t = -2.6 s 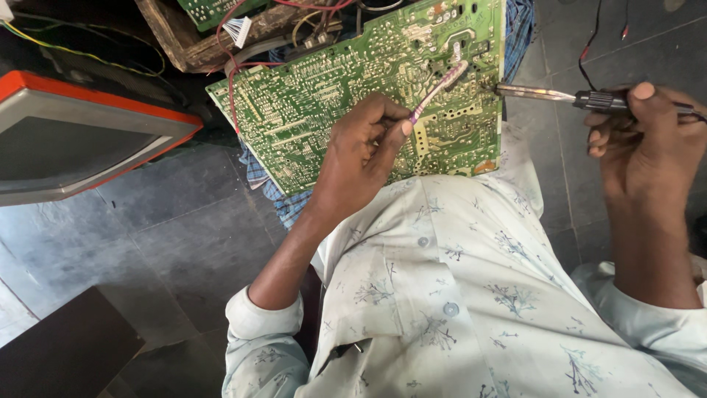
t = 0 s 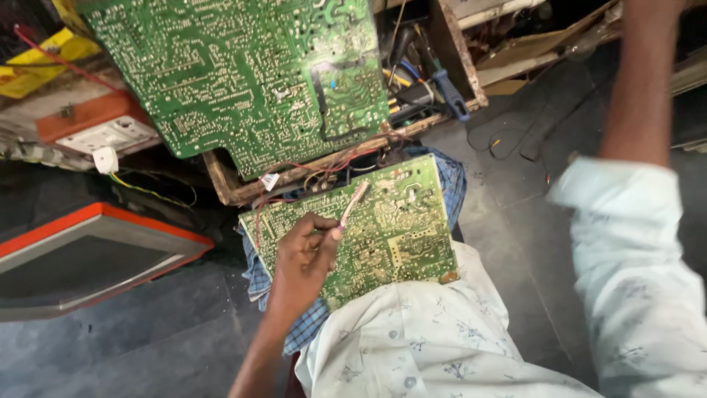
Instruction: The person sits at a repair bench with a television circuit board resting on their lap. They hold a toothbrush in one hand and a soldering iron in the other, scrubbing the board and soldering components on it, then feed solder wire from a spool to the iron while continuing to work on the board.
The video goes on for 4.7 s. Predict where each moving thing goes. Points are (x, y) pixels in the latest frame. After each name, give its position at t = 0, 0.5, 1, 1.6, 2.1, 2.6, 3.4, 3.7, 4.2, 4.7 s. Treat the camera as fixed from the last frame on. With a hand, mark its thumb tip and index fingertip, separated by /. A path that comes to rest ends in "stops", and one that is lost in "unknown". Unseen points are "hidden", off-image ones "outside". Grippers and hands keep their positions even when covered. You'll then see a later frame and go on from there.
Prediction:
pink and white toothbrush: (346, 217) (344, 215) (342, 217) (342, 219) (347, 223) (346, 224) (353, 226) (352, 224) (354, 226) (359, 227)
black-handled soldering iron: hidden hidden hidden (600, 61) (536, 195) (489, 203) (495, 203) (498, 194) (505, 193) (505, 193)
left hand: (339, 235)/(339, 230) (338, 233)/(339, 229) (336, 236)/(336, 232) (337, 237)/(335, 232) (341, 243)/(338, 239) (345, 243)/(339, 234) (351, 242)/(345, 232) (350, 240)/(344, 230) (351, 240)/(346, 233) (362, 242)/(352, 233)

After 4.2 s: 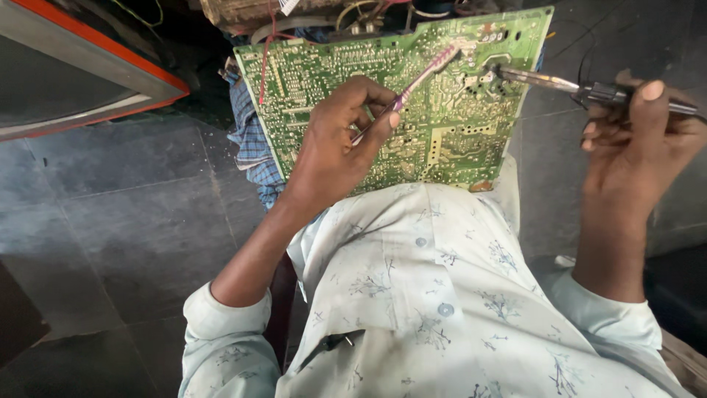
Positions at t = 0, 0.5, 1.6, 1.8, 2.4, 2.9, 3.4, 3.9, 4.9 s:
pink and white toothbrush: (404, 97) (413, 100) (454, 153) (453, 153) (423, 108) (417, 103) (424, 94) (449, 78) (457, 62)
black-handled soldering iron: (602, 94) (605, 94) (603, 101) (607, 97) (595, 119) (605, 99) (592, 112) (598, 114) (597, 106)
left hand: (396, 116)/(390, 105) (411, 122)/(400, 108) (446, 168)/(441, 150) (445, 168)/(440, 150) (410, 118)/(412, 106) (405, 112)/(400, 102) (410, 106)/(406, 97) (433, 88)/(426, 79) (445, 75)/(433, 71)
right hand: (647, 98)/(623, 109) (647, 108)/(640, 102) (620, 116)/(636, 107) (617, 117)/(636, 96) (602, 131)/(615, 107) (620, 114)/(626, 88) (604, 121)/(614, 104) (605, 126)/(611, 98) (594, 119)/(613, 95)

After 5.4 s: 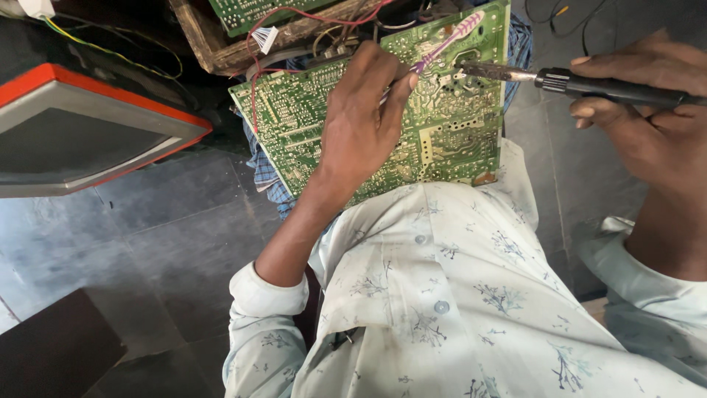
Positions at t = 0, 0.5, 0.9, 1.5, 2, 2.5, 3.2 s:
pink and white toothbrush: (423, 63) (411, 121) (407, 120) (373, 133) (348, 106) (378, 121) (375, 121)
black-handled soldering iron: (571, 84) (664, 53) (653, 67) (637, 78) (646, 75) (553, 96) (514, 76)
left hand: (409, 83)/(401, 80) (389, 124)/(394, 104) (386, 129)/(398, 110) (351, 140)/(350, 131) (344, 124)/(337, 120) (377, 136)/(370, 131) (377, 138)/(369, 132)
right hand: (573, 100)/(585, 73) (646, 110)/(658, 93) (655, 81)/(660, 68) (655, 79)/(653, 67) (633, 124)/(625, 108) (501, 128)/(528, 114) (499, 118)/(490, 101)

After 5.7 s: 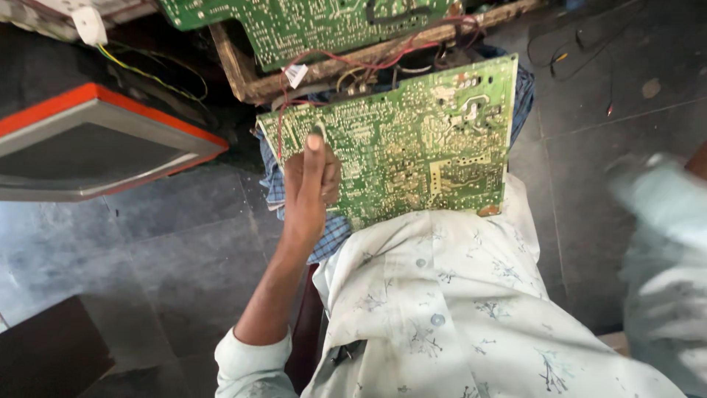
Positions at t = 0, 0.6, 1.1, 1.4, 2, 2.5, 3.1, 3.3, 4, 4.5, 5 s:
pink and white toothbrush: (317, 160) (338, 169) (355, 154) (359, 153) (378, 158) (409, 167) (390, 154) (401, 133) (422, 113) (414, 127) (388, 99)
black-handled soldering iron: hidden (555, 144) (540, 154) (537, 154) (527, 162) (519, 146) (497, 178) (501, 177) (505, 181) (577, 168) (516, 179)
left hand: (312, 142)/(323, 179) (347, 157)/(358, 169) (357, 161)/(381, 154) (364, 163)/(379, 148) (381, 170)/(380, 157) (406, 179)/(402, 171) (388, 163)/(386, 151) (395, 142)/(391, 130) (414, 120)/(411, 107) (398, 127)/(401, 110) (379, 114)/(371, 114)
right hand: outside (568, 152)/(572, 139) (544, 167)/(557, 147) (538, 165)/(554, 149) (522, 181)/(536, 159) (520, 178)/(531, 164) (481, 200)/(510, 174) (487, 195)/(516, 172) (514, 208)/(541, 185) (590, 201)/(606, 178) (516, 189)/(534, 171)

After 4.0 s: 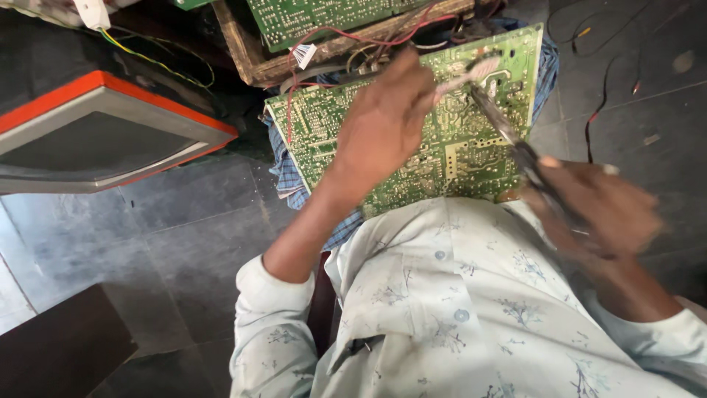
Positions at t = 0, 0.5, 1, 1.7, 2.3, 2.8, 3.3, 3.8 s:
pink and white toothbrush: (440, 90) (431, 105) (403, 75) (450, 83) (345, 96) (395, 105) (394, 118) (376, 152)
black-handled soldering iron: (528, 161) (607, 146) (540, 159) (526, 157) (541, 159) (531, 155) (598, 163) (576, 151)
left hand: (432, 98)/(428, 84) (413, 105)/(417, 88) (394, 92)/(386, 92) (436, 93)/(430, 89) (344, 108)/(335, 111) (393, 115)/(385, 114) (378, 117)/(378, 100) (367, 156)/(375, 138)
right hand: (537, 190)/(569, 165) (621, 182)/(640, 157) (540, 170)/(561, 150) (513, 171)/(532, 147) (543, 175)/(564, 156) (528, 171)/(548, 148) (595, 184)/(614, 158) (586, 166)/(600, 152)

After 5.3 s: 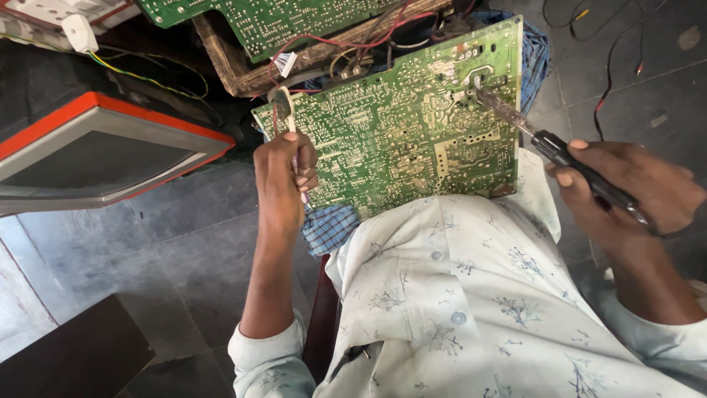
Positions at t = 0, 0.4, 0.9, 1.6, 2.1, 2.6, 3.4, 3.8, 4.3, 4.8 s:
pink and white toothbrush: (294, 144) (305, 138) (395, 108) (418, 103) (427, 95) (426, 84) (405, 102) (389, 93) (398, 96) (403, 97)
black-handled soldering iron: (558, 153) (536, 155) (534, 157) (527, 159) (532, 157) (533, 159) (634, 125) (577, 132) (586, 102) (623, 59)
left hand: (289, 135)/(297, 171) (303, 128)/(323, 152) (384, 122)/(389, 103) (405, 113)/(401, 107) (414, 108)/(406, 104) (411, 102)/(402, 102) (396, 123)/(395, 114) (376, 110)/(366, 115) (389, 112)/(379, 116) (393, 111)/(381, 114)
right hand: (559, 164)/(579, 142) (536, 167)/(555, 151) (527, 170)/(548, 152) (523, 169)/(543, 153) (525, 164)/(552, 150) (530, 170)/(553, 156) (648, 155)/(661, 133) (586, 139)/(600, 122) (605, 113)/(612, 100) (677, 69)/(649, 73)

